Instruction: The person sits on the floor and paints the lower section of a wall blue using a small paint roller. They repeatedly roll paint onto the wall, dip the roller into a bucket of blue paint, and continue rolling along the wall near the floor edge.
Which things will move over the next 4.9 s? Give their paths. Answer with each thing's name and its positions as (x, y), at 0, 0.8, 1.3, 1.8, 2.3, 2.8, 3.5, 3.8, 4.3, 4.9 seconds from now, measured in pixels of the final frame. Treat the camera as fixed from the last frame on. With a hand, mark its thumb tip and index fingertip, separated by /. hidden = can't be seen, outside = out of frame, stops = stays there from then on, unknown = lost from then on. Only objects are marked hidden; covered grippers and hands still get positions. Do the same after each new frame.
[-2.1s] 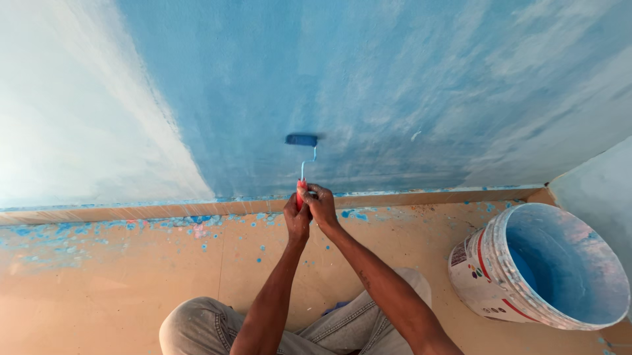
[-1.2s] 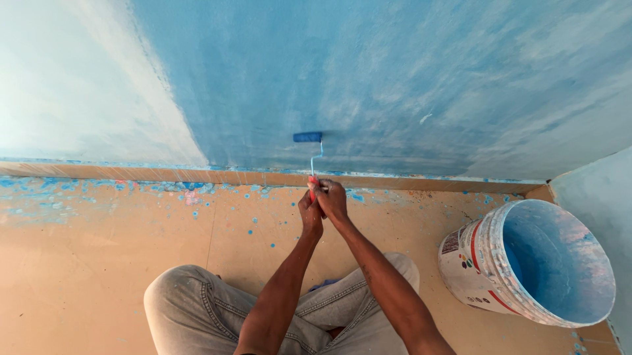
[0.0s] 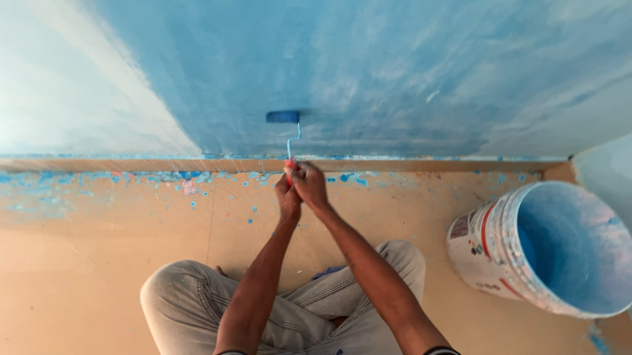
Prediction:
small blue paint roller with red handle: (289, 140) (286, 159) (316, 147) (292, 160) (296, 163) (322, 148) (313, 161) (263, 163) (302, 163) (320, 164)
left hand: (298, 171)/(303, 169) (280, 187)/(273, 184) (302, 177)/(295, 172) (287, 190)/(279, 188) (290, 191)/(284, 190) (314, 182)/(309, 178) (298, 187)/(287, 186) (243, 188)/(231, 185) (281, 190)/(269, 181) (298, 187)/(288, 183)
right hand: (286, 167)/(291, 164) (273, 177)/(267, 179) (300, 167)/(293, 167) (281, 180)/(274, 181) (284, 180)/(278, 181) (309, 171)/(305, 170) (300, 174)/(289, 172) (247, 168)/(237, 168) (287, 171)/(275, 169) (305, 171)/(294, 171)

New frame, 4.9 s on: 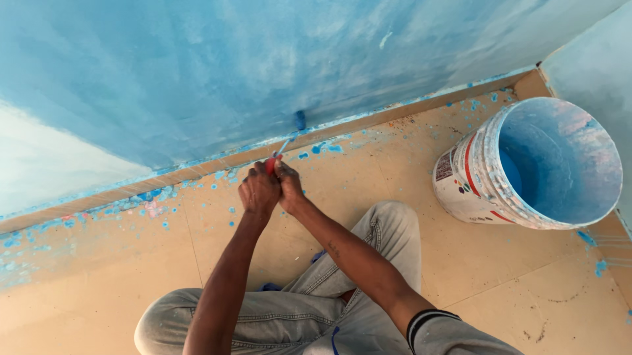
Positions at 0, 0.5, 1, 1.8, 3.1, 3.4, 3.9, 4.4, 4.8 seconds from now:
small blue paint roller with red handle: (288, 140) (277, 144) (277, 144) (320, 128) (344, 119) (329, 124) (337, 121) (363, 113) (376, 108)
left hand: (273, 170)/(262, 168) (264, 175)/(253, 179) (263, 175)/(250, 177) (302, 158)/(292, 153) (327, 144)/(315, 143) (313, 153)/(301, 150) (322, 149)/(308, 149) (344, 139)/(332, 136) (358, 132)/(345, 126)
right hand: (274, 152)/(263, 155) (265, 160)/(256, 164) (266, 159)/(256, 160) (307, 141)/(297, 143) (332, 129)/(322, 130) (317, 136)/(308, 138) (325, 135)/(314, 135) (350, 127)/(340, 128) (363, 122)/(353, 122)

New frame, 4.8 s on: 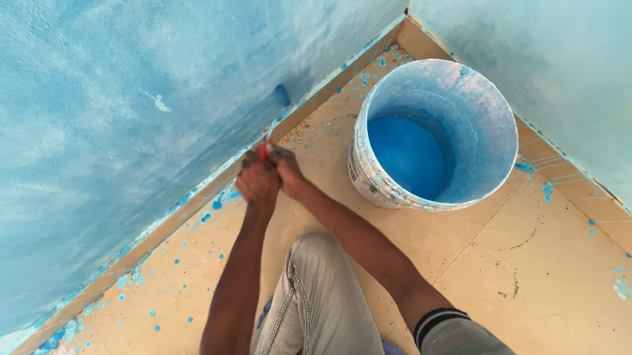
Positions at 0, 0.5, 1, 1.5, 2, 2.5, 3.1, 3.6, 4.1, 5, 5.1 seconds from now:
small blue paint roller with red handle: (275, 121) (267, 129) (274, 123) (306, 95) (301, 102) (290, 115) (280, 128) (221, 181) (282, 128) (245, 163) (234, 174)
left hand: (267, 153)/(253, 153) (264, 162)/(249, 165) (270, 155)/(254, 157) (295, 122)/(281, 128) (293, 134)/(276, 134) (285, 149)/(271, 151) (274, 159)/(261, 165) (227, 216)/(213, 223) (277, 155)/(264, 162) (250, 197)/(230, 198) (242, 205)/(223, 209)
right hand: (267, 141)/(259, 144) (262, 151)/(254, 154) (269, 144)/(264, 149) (298, 116)/(290, 123) (296, 124)/(288, 128) (283, 137)/(277, 141) (274, 147)/(265, 150) (215, 201)/(208, 208) (277, 144)/(268, 148) (233, 179)/(225, 184) (221, 190)/(213, 194)

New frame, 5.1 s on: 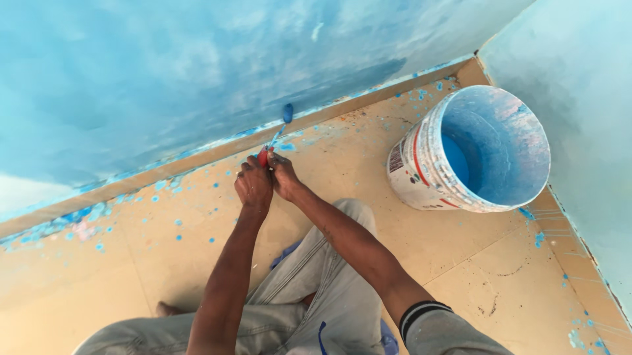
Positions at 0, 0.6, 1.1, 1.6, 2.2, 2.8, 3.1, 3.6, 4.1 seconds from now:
small blue paint roller with red handle: (278, 133) (197, 158) (168, 171) (207, 157) (188, 168) (173, 152) (167, 142) (177, 156) (183, 161)
left hand: (272, 165)/(254, 162) (197, 190)/(183, 192) (173, 202)/(162, 206) (215, 184)/(202, 192) (210, 186)/(209, 189) (200, 177)/(199, 180) (198, 172)/(196, 174) (199, 178)/(201, 178) (208, 178)/(212, 174)
right hand: (264, 142)/(255, 144) (178, 172)/(167, 182) (148, 187)/(138, 196) (195, 175)/(189, 183) (180, 192)/(183, 190) (169, 177)/(168, 177) (165, 173)/(164, 171) (175, 181)/(175, 180) (180, 184)/(183, 181)

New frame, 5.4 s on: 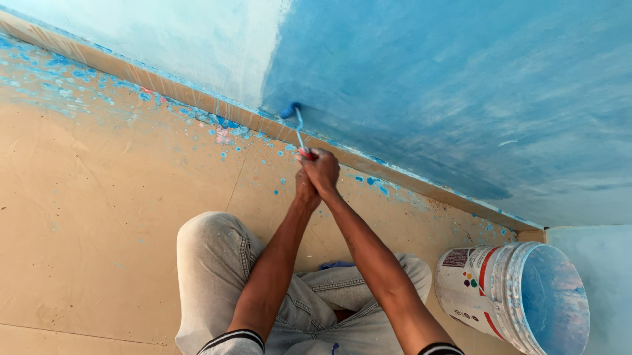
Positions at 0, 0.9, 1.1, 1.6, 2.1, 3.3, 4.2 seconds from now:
small blue paint roller with red handle: (298, 129) (314, 138) (292, 130) (294, 131) (278, 135) (288, 133) (305, 149)
left hand: (310, 156)/(323, 154) (325, 160)/(336, 160) (307, 150)/(320, 148) (311, 154)/(321, 152) (277, 165)/(268, 167) (280, 166)/(270, 169) (301, 178)/(293, 172)
right hand: (292, 153)/(301, 148) (307, 162)/(317, 158) (291, 153)/(302, 148) (291, 154)/(303, 147) (266, 148)/(266, 140) (277, 149)/(275, 143) (297, 160)/(293, 157)

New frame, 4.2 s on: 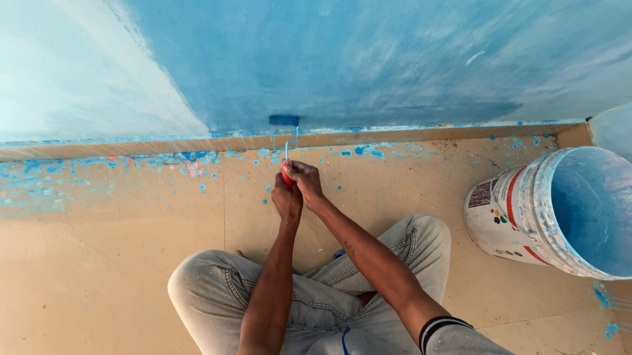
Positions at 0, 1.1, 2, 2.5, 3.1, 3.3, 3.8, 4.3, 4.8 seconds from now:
small blue paint roller with red handle: (287, 142) (293, 143) (296, 135) (297, 125) (312, 129) (308, 100) (307, 117) (301, 127) (297, 132)
left hand: (296, 172)/(287, 168) (302, 176)/(302, 176) (302, 174)/(304, 167) (311, 169)/(314, 157) (326, 157)/(330, 154) (322, 140)/(317, 125) (313, 149)/(306, 145) (300, 161)/(292, 153) (301, 166)/(291, 159)
right hand: (281, 158)/(278, 156) (291, 161)/(288, 158) (290, 158)/(289, 158) (297, 155)/(303, 149) (304, 148)/(305, 149) (299, 126)/(298, 124) (294, 137)/(291, 137) (290, 146)/(284, 146) (287, 151)/(283, 153)

